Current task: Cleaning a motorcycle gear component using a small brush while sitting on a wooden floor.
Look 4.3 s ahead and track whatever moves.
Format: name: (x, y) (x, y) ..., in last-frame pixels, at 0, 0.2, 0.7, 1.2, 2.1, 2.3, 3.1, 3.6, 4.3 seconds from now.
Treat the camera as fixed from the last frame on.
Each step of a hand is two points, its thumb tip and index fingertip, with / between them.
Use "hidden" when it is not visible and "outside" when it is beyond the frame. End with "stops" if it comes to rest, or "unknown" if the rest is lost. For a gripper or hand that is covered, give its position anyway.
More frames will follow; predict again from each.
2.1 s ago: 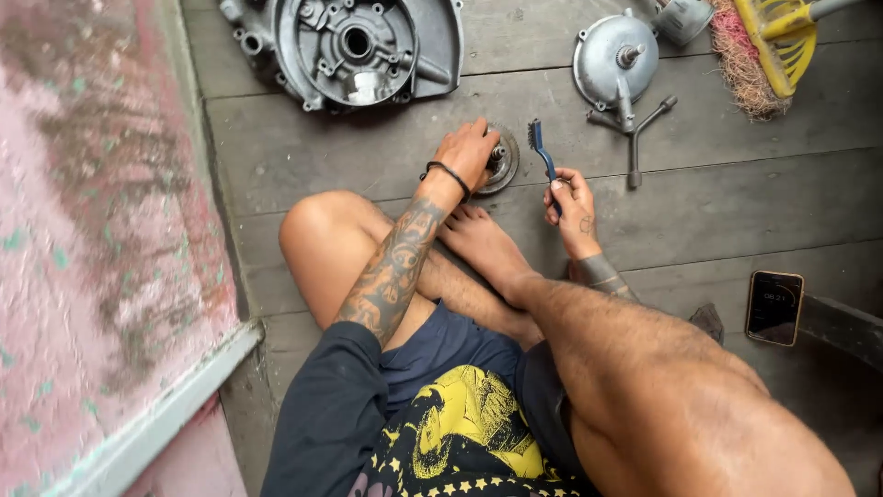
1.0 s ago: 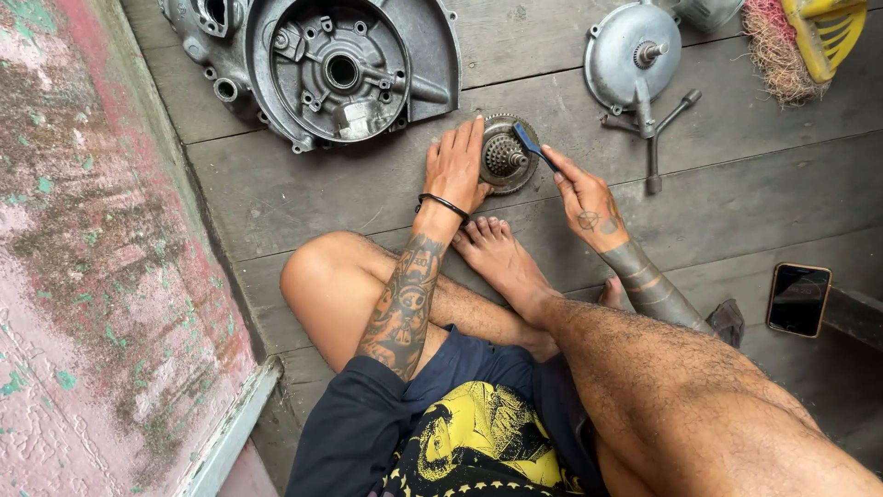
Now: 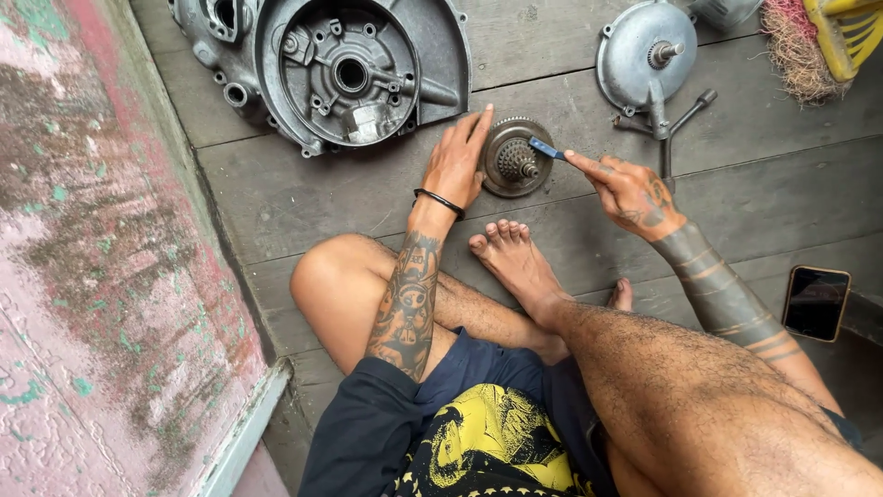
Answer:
small blue brush: (560, 156) (551, 151) (548, 153) (561, 154) (537, 133) (538, 132) (530, 133) (573, 142) (528, 123)
left hand: (479, 179)/(492, 107) (479, 170)/(494, 113) (467, 164)/(480, 127) (474, 165)/(480, 134) (482, 165)/(478, 126) (476, 156)/(468, 116) (474, 164)/(472, 117) (473, 178)/(470, 163) (468, 157)/(469, 137)
right hand: (589, 174)/(567, 152) (583, 171)/(559, 147) (576, 171)/(553, 149) (583, 171)/(562, 151) (565, 147)/(545, 131) (567, 144)/(544, 128) (561, 143)/(538, 129) (600, 155)/(577, 140) (556, 139)/(531, 122)

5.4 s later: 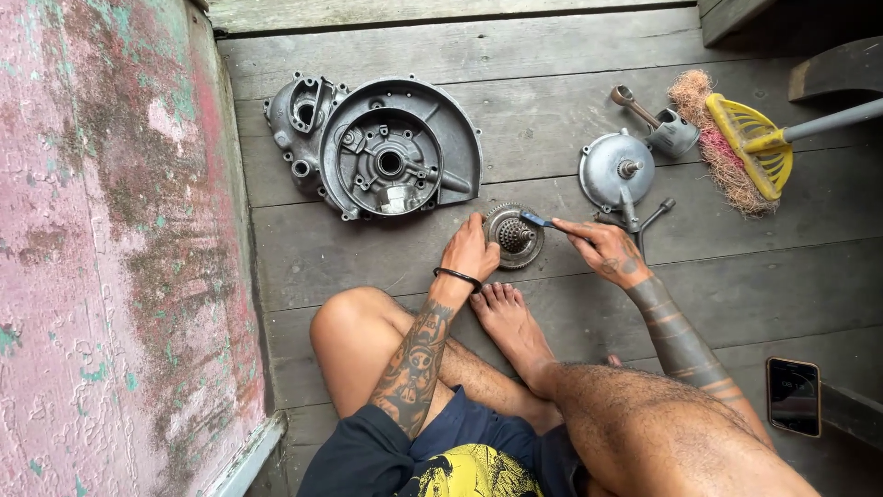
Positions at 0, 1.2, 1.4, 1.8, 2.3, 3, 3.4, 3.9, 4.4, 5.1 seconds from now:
small blue brush: (549, 224) (523, 222) (545, 223) (528, 223) (539, 225) (545, 233) (560, 240) (548, 236) (531, 234) (542, 245)
left hand: (489, 247)/(484, 222) (490, 242)/(482, 204) (484, 245)/(475, 211) (499, 245)/(498, 205) (491, 245)/(482, 209) (506, 248)/(494, 211) (494, 265)/(487, 228) (489, 262)/(485, 233) (496, 262)/(497, 231) (488, 260)/(481, 220)
right hand: (573, 235)/(555, 222) (549, 228)/(528, 215) (567, 232)/(548, 220) (553, 230)/(534, 218) (562, 235)/(544, 223) (567, 242)/(550, 230) (582, 248)/(563, 237) (570, 245)/(551, 233) (554, 244)/(533, 229) (560, 267)/(543, 242)

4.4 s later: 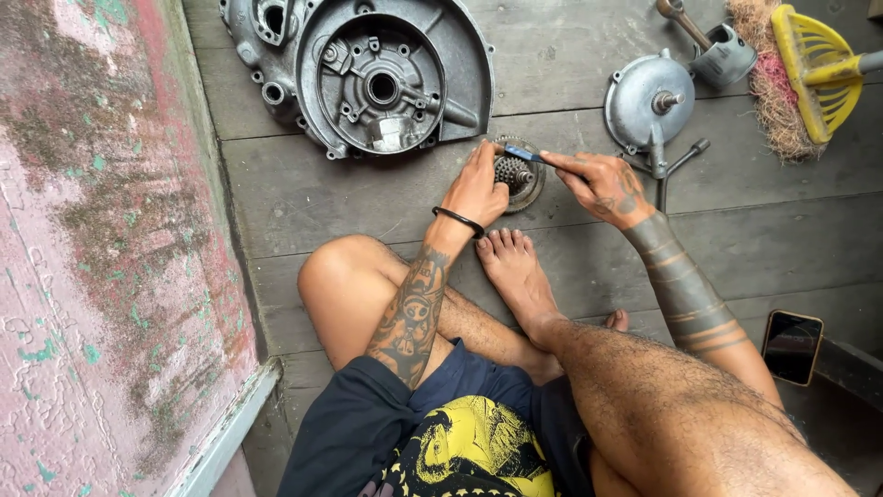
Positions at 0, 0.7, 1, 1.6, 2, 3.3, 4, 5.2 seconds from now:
small blue brush: (539, 159) (550, 172) (562, 193) (553, 179) (559, 188) stops
left hand: (496, 189)/(499, 152) (486, 185)/(481, 138) (479, 178)/(461, 132) (478, 181)/(469, 171) (490, 174)/(482, 156) (513, 189)/(527, 159) (527, 187)/(529, 164) (502, 202)/(488, 145)
right hand: (565, 172)/(543, 153) (569, 198)/(552, 169) (499, 248)/(489, 230) (566, 208)/(558, 173) (490, 254)/(479, 244) (490, 251)/(490, 246) (490, 242)/(488, 240) (497, 245)/(490, 237)

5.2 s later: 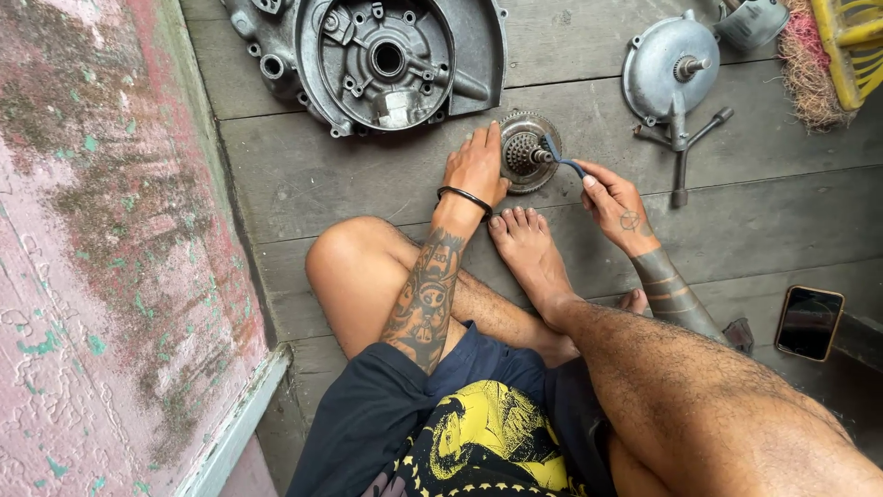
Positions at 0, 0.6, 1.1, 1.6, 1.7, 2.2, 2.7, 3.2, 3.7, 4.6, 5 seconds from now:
small blue brush: (568, 163) (576, 158) (569, 163) (572, 152) (575, 148) (563, 165) (586, 168) (575, 182) (606, 166) stops
left hand: (506, 184)/(492, 124) (500, 182)/(475, 122) (500, 175)/(476, 147) (512, 178)/(489, 141) (515, 180)/(492, 142) (515, 175)/(486, 124) (512, 173)/(483, 122) (510, 162)/(481, 132) (503, 168)/(480, 145) (494, 159)/(476, 120) (497, 162)/(473, 128)
right hand: (501, 229)/(495, 220) (505, 236)/(495, 225) (499, 239)/(497, 233) (491, 244)/(488, 239) (488, 240)/(484, 237) (492, 236)/(484, 233) (499, 240)/(491, 234) (490, 240)/(493, 234) (490, 232)/(493, 229) (507, 245)/(490, 223) (506, 245)/(489, 221)

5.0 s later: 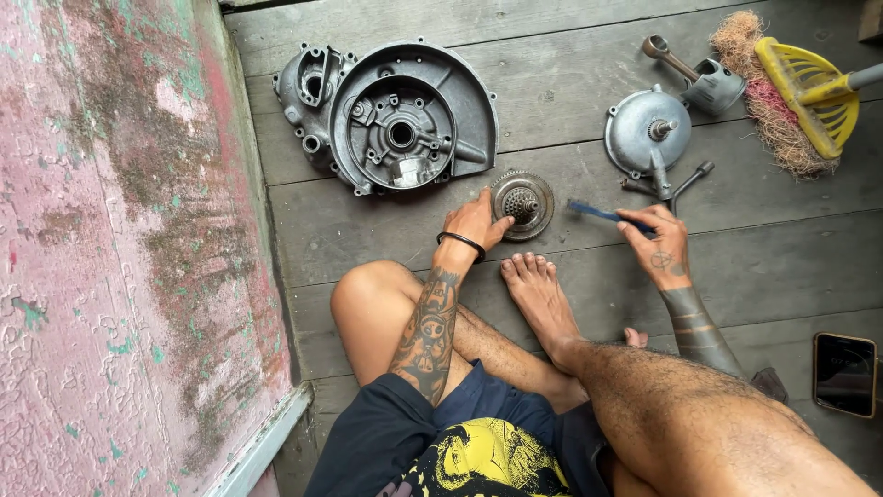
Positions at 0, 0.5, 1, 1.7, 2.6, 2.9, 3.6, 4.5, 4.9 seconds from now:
small blue brush: (607, 215) (576, 224) (569, 225) (588, 218) (564, 234) (603, 209) (588, 217) (591, 187) (592, 185)
left hand: (508, 220)/(486, 193) (507, 221)/(483, 207) (512, 219)/(491, 188) (512, 218)/(489, 200) (507, 213)/(489, 193) (509, 213)/(496, 190) (502, 215)/(487, 204) (500, 213)/(494, 179) (500, 211)/(499, 171)
right hand: (520, 290)/(503, 270) (522, 282)/(506, 262) (512, 280)/(503, 264) (520, 272)/(513, 275) (519, 278)/(508, 277) (518, 279)/(509, 276) (514, 279)/(507, 270) (526, 283)/(513, 264) (520, 276)/(511, 265)

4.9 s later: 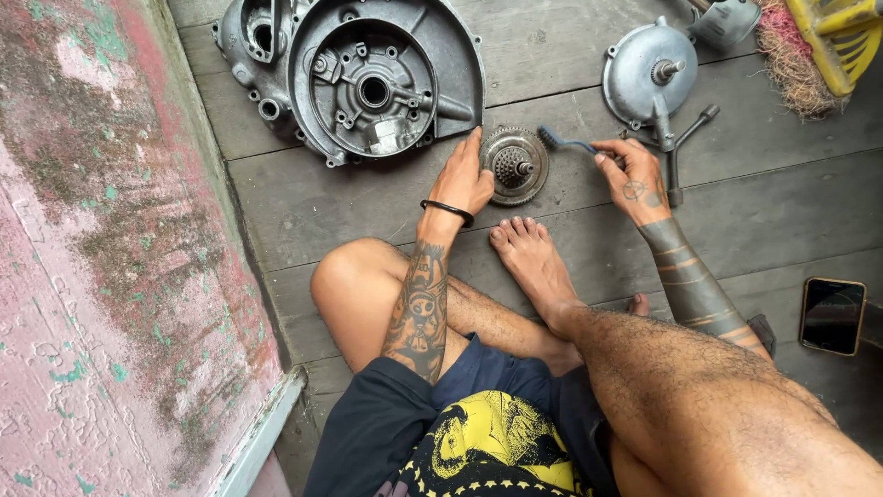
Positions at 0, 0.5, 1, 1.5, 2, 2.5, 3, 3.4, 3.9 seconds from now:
left hand: (482, 177)/(478, 131) (476, 179)/(473, 145) (477, 179)/(473, 169) (474, 175)/(471, 152) (476, 175)/(473, 157) (477, 175)/(474, 154) (476, 178)/(475, 165) (470, 179)/(469, 170) (478, 176)/(480, 153)
right hand: (505, 248)/(495, 236) (594, 161)/(590, 146) (595, 163)/(590, 149) (596, 159)/(590, 144) (593, 155)/(588, 141) (591, 154)/(588, 142) (592, 152)/(590, 140) (579, 155)/(574, 143) (588, 149)/(584, 137)

